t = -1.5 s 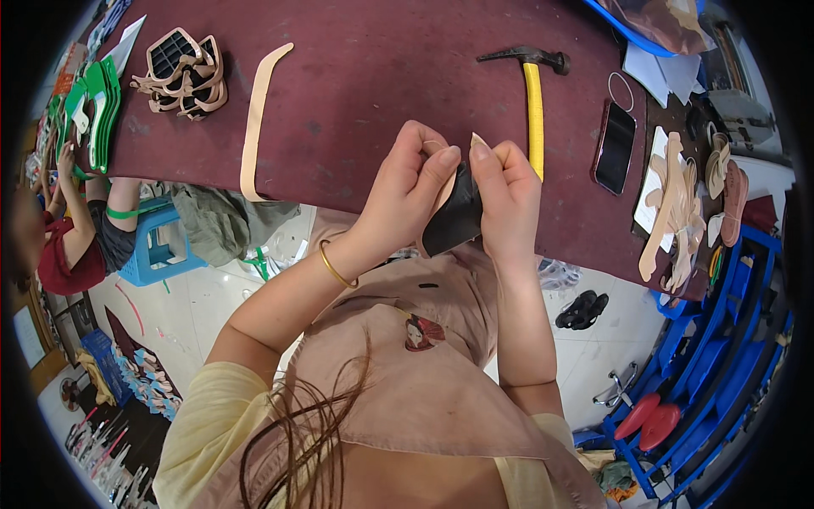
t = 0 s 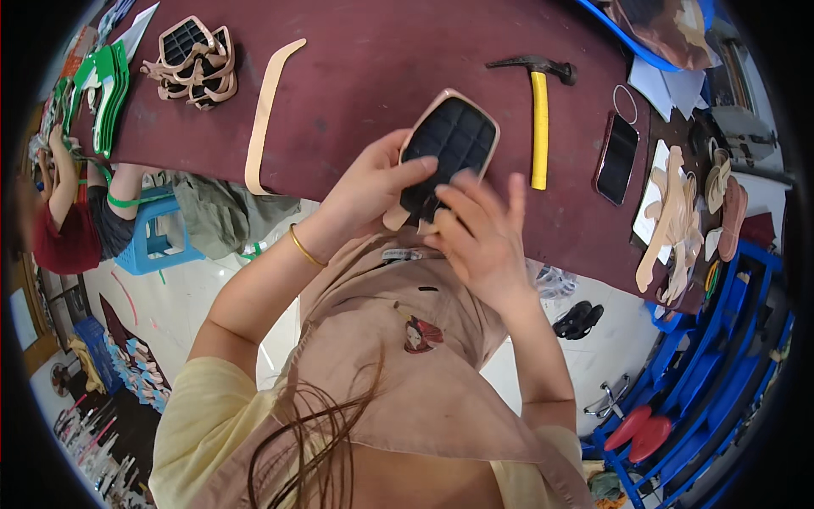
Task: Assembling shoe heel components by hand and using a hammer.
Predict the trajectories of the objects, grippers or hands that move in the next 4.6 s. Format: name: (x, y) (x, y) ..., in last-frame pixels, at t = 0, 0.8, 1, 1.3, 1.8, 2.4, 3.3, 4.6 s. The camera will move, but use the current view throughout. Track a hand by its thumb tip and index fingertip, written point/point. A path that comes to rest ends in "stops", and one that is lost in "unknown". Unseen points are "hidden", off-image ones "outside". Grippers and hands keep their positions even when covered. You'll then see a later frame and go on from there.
black heel block with beige trim: (445, 155) (477, 160) (485, 152) (467, 147) (484, 141) (447, 157) (438, 190) (430, 162)
yellow-handled hammer: (539, 104) (539, 104) (539, 104) (539, 104) (539, 104) (539, 104) (539, 104) (507, 134)
left hand: (438, 153)/(449, 151) (421, 152)/(435, 150) (429, 166)/(457, 177) (441, 165)/(444, 188) (456, 207)/(449, 236) (411, 132)/(424, 110) (439, 150)/(447, 141) (423, 214)/(428, 203)
right hand: (439, 240)/(447, 222) (479, 171)/(497, 168) (482, 169)/(498, 165) (465, 168)/(494, 164) (482, 151)/(492, 145) (472, 165)/(448, 159) (470, 149)/(465, 154) (515, 170)/(523, 130)

